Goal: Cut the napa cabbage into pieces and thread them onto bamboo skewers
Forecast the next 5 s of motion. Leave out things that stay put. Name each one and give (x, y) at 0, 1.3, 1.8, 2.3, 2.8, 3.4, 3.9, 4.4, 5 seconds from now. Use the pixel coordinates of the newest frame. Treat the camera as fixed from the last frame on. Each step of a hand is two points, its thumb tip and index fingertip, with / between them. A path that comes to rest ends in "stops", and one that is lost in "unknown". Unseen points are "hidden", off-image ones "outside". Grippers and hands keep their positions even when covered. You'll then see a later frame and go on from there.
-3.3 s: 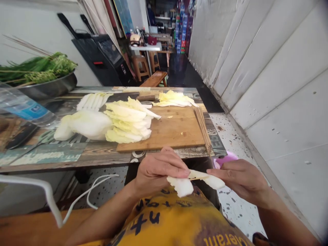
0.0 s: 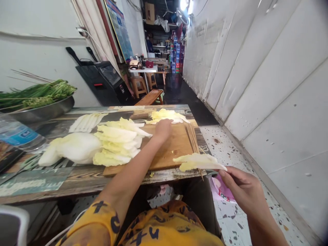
bamboo skewer with cabbage leaves: (201, 163) hidden (160, 148) (178, 181) (179, 176) (180, 176) (185, 180) (188, 186) (188, 189)
napa cabbage leaf piece: hidden (162, 144) (159, 149) (155, 155) (158, 163) (159, 164) (165, 172) (169, 180) (173, 184)
left hand: (170, 124)/(174, 121) (156, 139)/(154, 136) (154, 140)/(154, 136) (150, 152)/(152, 148) (159, 163)/(162, 160) (162, 165)/(165, 162) (168, 169)/(172, 168) (162, 183)/(171, 180) (167, 186)/(174, 187)

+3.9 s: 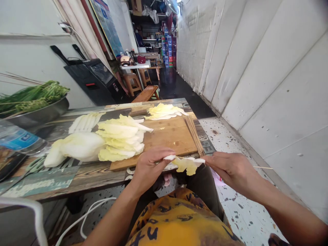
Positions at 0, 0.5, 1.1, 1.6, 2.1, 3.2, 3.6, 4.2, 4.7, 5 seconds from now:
bamboo skewer with cabbage leaves: (190, 164) (193, 169) (192, 172) (188, 168) (189, 124) (173, 136) (171, 135) (189, 146) (188, 146) (188, 149)
napa cabbage leaf piece: (170, 160) (174, 166) (178, 169) (183, 166) hidden hidden hidden hidden hidden hidden
left hand: (172, 157)/(176, 155) (169, 169)/(176, 166) (173, 171)/(180, 171) (179, 168)/(184, 171) (172, 148)/(175, 140) (174, 156)/(171, 141) (173, 156)/(171, 140) (164, 119)/(169, 116) (169, 119)/(170, 121) (169, 119)/(170, 119)
right hand: (210, 164)/(200, 163) (216, 176)/(202, 169) (217, 181)/(203, 172) (206, 173)/(196, 168) (206, 135)/(200, 134) (188, 156)/(182, 150) (178, 150)/(174, 147) (205, 146)/(201, 149) (202, 149)/(203, 159) (200, 150)/(196, 148)

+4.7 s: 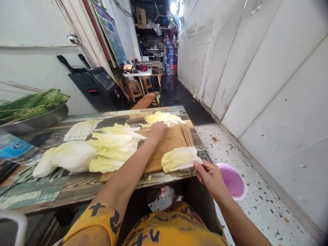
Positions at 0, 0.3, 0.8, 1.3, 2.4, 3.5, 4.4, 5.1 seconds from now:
bamboo skewer with cabbage leaves: (181, 159) (180, 161) (180, 172) (180, 172) (179, 176) (175, 182) (190, 170) (187, 174)
napa cabbage leaf strip: hidden (169, 129) (155, 161) (154, 161) (154, 163) (166, 165) hidden hidden
napa cabbage leaf strip: hidden (171, 137) (160, 143) (160, 143) (160, 143) (160, 143) (174, 141) (164, 161)
left hand: (165, 127)/(166, 129) (163, 129)/(165, 128) (162, 149)/(165, 150) (160, 150)/(162, 152) (161, 153)/(163, 154) (172, 163)/(174, 166) (173, 141)/(176, 142) (173, 149)/(174, 151)
right hand: (195, 162)/(196, 172) (193, 163)/(189, 160) (192, 169)/(192, 175) (192, 168)/(193, 176) (191, 171)/(193, 180) (188, 174)/(186, 180) (204, 168)/(204, 176) (199, 169)/(202, 179)

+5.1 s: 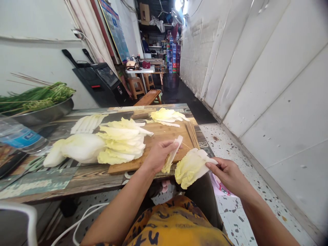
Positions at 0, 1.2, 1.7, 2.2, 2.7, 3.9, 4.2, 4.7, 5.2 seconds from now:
bamboo skewer with cabbage leaves: (194, 167) (192, 172) (187, 164) (190, 136) (171, 142) (172, 140) (155, 106) (92, 106) (90, 122)
napa cabbage leaf strip: (173, 154) (174, 160) (176, 158) hidden hidden hidden hidden hidden hidden
left hand: (181, 143)/(181, 146) (182, 150)/(183, 153) (182, 145)/(182, 141) (171, 138)/(169, 131) (152, 158)/(155, 148) (175, 158)/(171, 140) (162, 163)/(160, 147) (170, 156)/(167, 155) (165, 164)/(163, 154)
right hand: (206, 163)/(209, 172) (206, 165)/(205, 172) (203, 160)/(201, 167) (204, 150)/(200, 139) (182, 160)/(179, 156) unknown

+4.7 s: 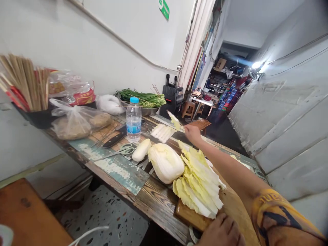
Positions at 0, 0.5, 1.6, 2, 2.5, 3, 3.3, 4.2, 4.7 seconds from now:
bamboo skewer with cabbage leaves: (176, 122) (166, 132) stops
napa cabbage leaf strip: (247, 187) (247, 187) (247, 187) (247, 187) (258, 197) (274, 211) outside outside outside
left hand: (244, 243)/(237, 235) outside/(240, 236) (274, 208)/(268, 207) outside/(287, 245) (259, 201)/(256, 201) (278, 213)/(276, 205) outside outside outside
right hand: (182, 130)/(183, 128) (208, 133)/(205, 135) (276, 230)/(275, 225) (277, 221)/(275, 216) outside/(323, 237) outside outside outside outside

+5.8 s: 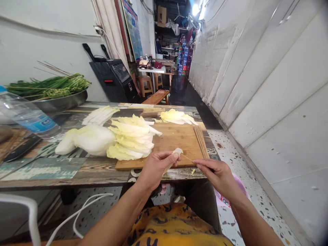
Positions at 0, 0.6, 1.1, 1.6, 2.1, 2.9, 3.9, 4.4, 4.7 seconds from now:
bamboo skewer: (189, 159) (192, 162) (196, 182) (190, 210) (179, 207) (176, 199) (181, 209) (174, 198) (174, 197)
napa cabbage leaf strip: (176, 154) (179, 155) (201, 182) (183, 207) (158, 204) (159, 202) (167, 206) (158, 201) (158, 201)
left hand: (179, 154)/(180, 159) (183, 156)/(183, 159) (194, 179)/(205, 178) (187, 208)/(191, 203) (159, 200)/(163, 198) (162, 194)/(165, 194) (168, 205)/(173, 202) (159, 187)/(160, 189) (161, 186)/(161, 188)
right hand: (199, 166)/(192, 164) (200, 165)/(194, 164) (210, 167)/(202, 162) (196, 214)/(186, 204) (209, 217)/(189, 206) (206, 215)/(185, 201) (208, 220)/(189, 205) (203, 209)/(186, 200) (201, 210)/(184, 199)

